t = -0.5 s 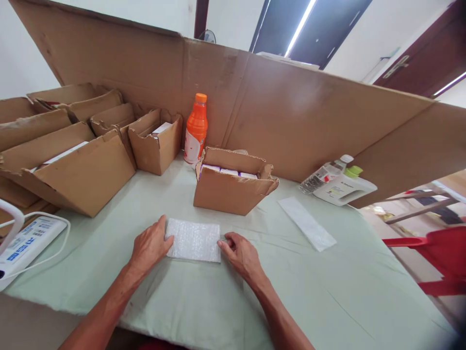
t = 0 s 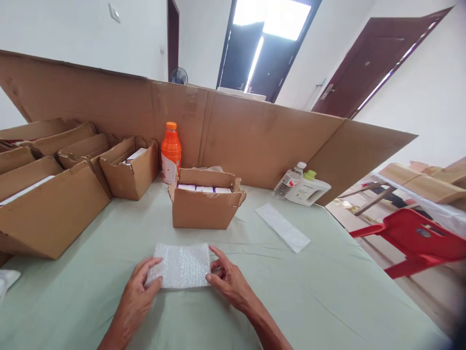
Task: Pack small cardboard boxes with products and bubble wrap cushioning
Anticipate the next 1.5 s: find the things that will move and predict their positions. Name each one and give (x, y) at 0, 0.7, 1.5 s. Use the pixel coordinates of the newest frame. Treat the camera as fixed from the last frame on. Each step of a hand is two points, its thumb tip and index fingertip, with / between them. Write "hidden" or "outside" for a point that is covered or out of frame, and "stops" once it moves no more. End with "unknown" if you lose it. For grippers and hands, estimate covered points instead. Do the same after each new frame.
folded bubble wrap sheet: (182, 265) (212, 184) (211, 190)
left hand: (162, 274)/(160, 260) (209, 179)/(195, 192) (210, 182)/(194, 194)
right hand: (209, 277)/(206, 251) (229, 188)/(227, 192) (221, 188)/(217, 192)

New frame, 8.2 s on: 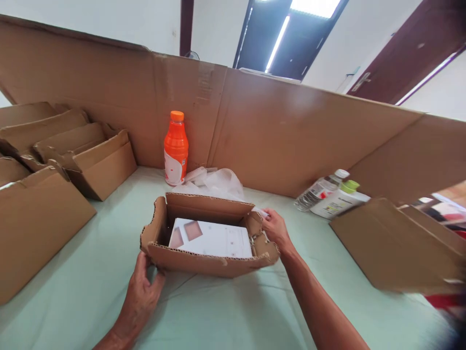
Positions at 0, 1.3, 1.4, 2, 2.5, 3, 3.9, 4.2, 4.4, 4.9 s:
cardboard box with white product: (208, 239) (201, 249) (201, 249) (201, 249) (201, 249) (201, 249) (208, 245) stops
rolled bubble wrap sheet: hidden outside outside outside outside outside (155, 219) (144, 232) (141, 230) (150, 234)
left hand: (164, 265)/(158, 246) outside/(238, 346) outside/(236, 338) outside/(239, 331) outside/(231, 326) outside/(232, 319) (162, 263)/(146, 233) (159, 260)/(146, 236) (159, 259)/(150, 238) (159, 261)/(152, 239)

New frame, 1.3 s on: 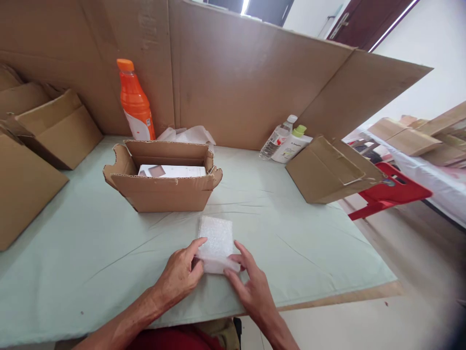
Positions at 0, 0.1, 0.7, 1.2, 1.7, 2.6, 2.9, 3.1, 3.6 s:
cardboard box with white product: (166, 179) (166, 179) (166, 179) (166, 179) (166, 179) (178, 182) stops
rolled bubble wrap sheet: (216, 245) (216, 246) (216, 241) (210, 248) (208, 258) (113, 146) (108, 160) (107, 160) (117, 166)
left hand: (198, 260)/(207, 241) (199, 258)/(206, 238) (203, 253)/(206, 233) (197, 247)/(201, 232) (193, 259)/(202, 228) (140, 197)/(119, 176) (137, 196)/(121, 178) (137, 196)/(126, 181) (136, 196)/(126, 179)
right hand: (232, 271)/(235, 245) (228, 259)/(229, 239) (226, 268)/(214, 255) (219, 245)/(217, 234) (216, 261)/(217, 247) (152, 149)/(154, 156) (127, 159)/(127, 168) (130, 167)/(116, 170) (140, 172)/(121, 179)

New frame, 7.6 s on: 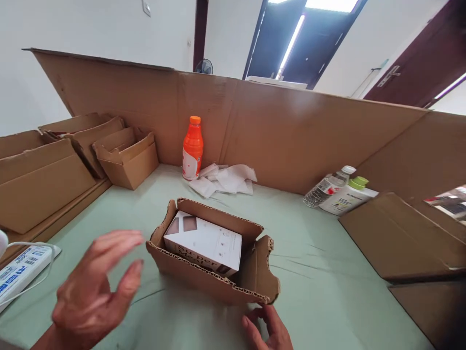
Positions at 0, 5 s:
cardboard box with white product: (211, 255) (178, 218)
left hand: (142, 263)/(145, 237) (156, 246)/(145, 236)
right hand: (243, 314)/(243, 293) (214, 248)/(214, 229)

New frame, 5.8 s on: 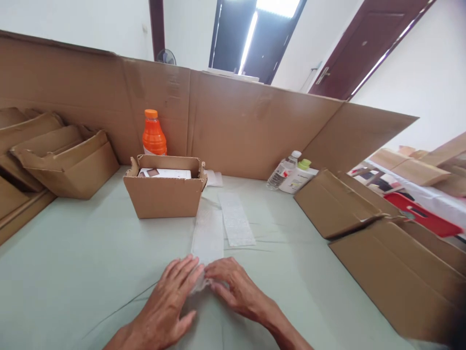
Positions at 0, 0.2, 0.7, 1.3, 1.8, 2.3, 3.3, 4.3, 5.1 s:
long bubble wrap strip: (208, 243) (206, 273) (210, 276) (214, 276) (210, 281) (206, 282) (203, 263) (206, 247) (202, 272)
long bubble wrap strip: (236, 219) (236, 219) (225, 212) (232, 214) (219, 216) (208, 243) (207, 248) (208, 237) (205, 262)
left hand: (180, 304)/(203, 269) (179, 324)/(205, 303) (184, 322)/(201, 313) (213, 288)/(216, 282) (196, 297)/(200, 289) unknown
right hand: (212, 284)/(203, 277) (244, 270)/(231, 255) (231, 223)/(224, 219) (238, 226)/(233, 226) (227, 237)/(218, 233) (206, 265)/(203, 256) (214, 307)/(205, 307) (219, 274)/(209, 269) (217, 297)/(206, 287)

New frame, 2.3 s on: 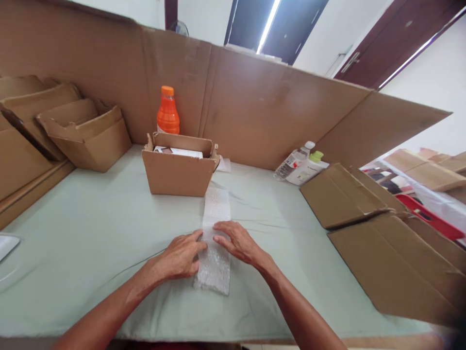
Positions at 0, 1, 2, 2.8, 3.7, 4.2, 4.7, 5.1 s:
long bubble wrap strip: (214, 253) (213, 237) (216, 224) (212, 243) (201, 262) (206, 252) (202, 227) (211, 143)
long bubble wrap strip: (216, 222) (215, 226) (216, 217) (213, 237) (201, 261) (207, 252) (204, 229) (213, 144)
right hand: (214, 239)/(211, 232) (221, 272)/(212, 272) (225, 247)/(216, 244) (223, 265)/(214, 257) (214, 266)/(214, 247) (220, 250)/(219, 237) (203, 235)/(205, 232) (211, 139)/(215, 142)

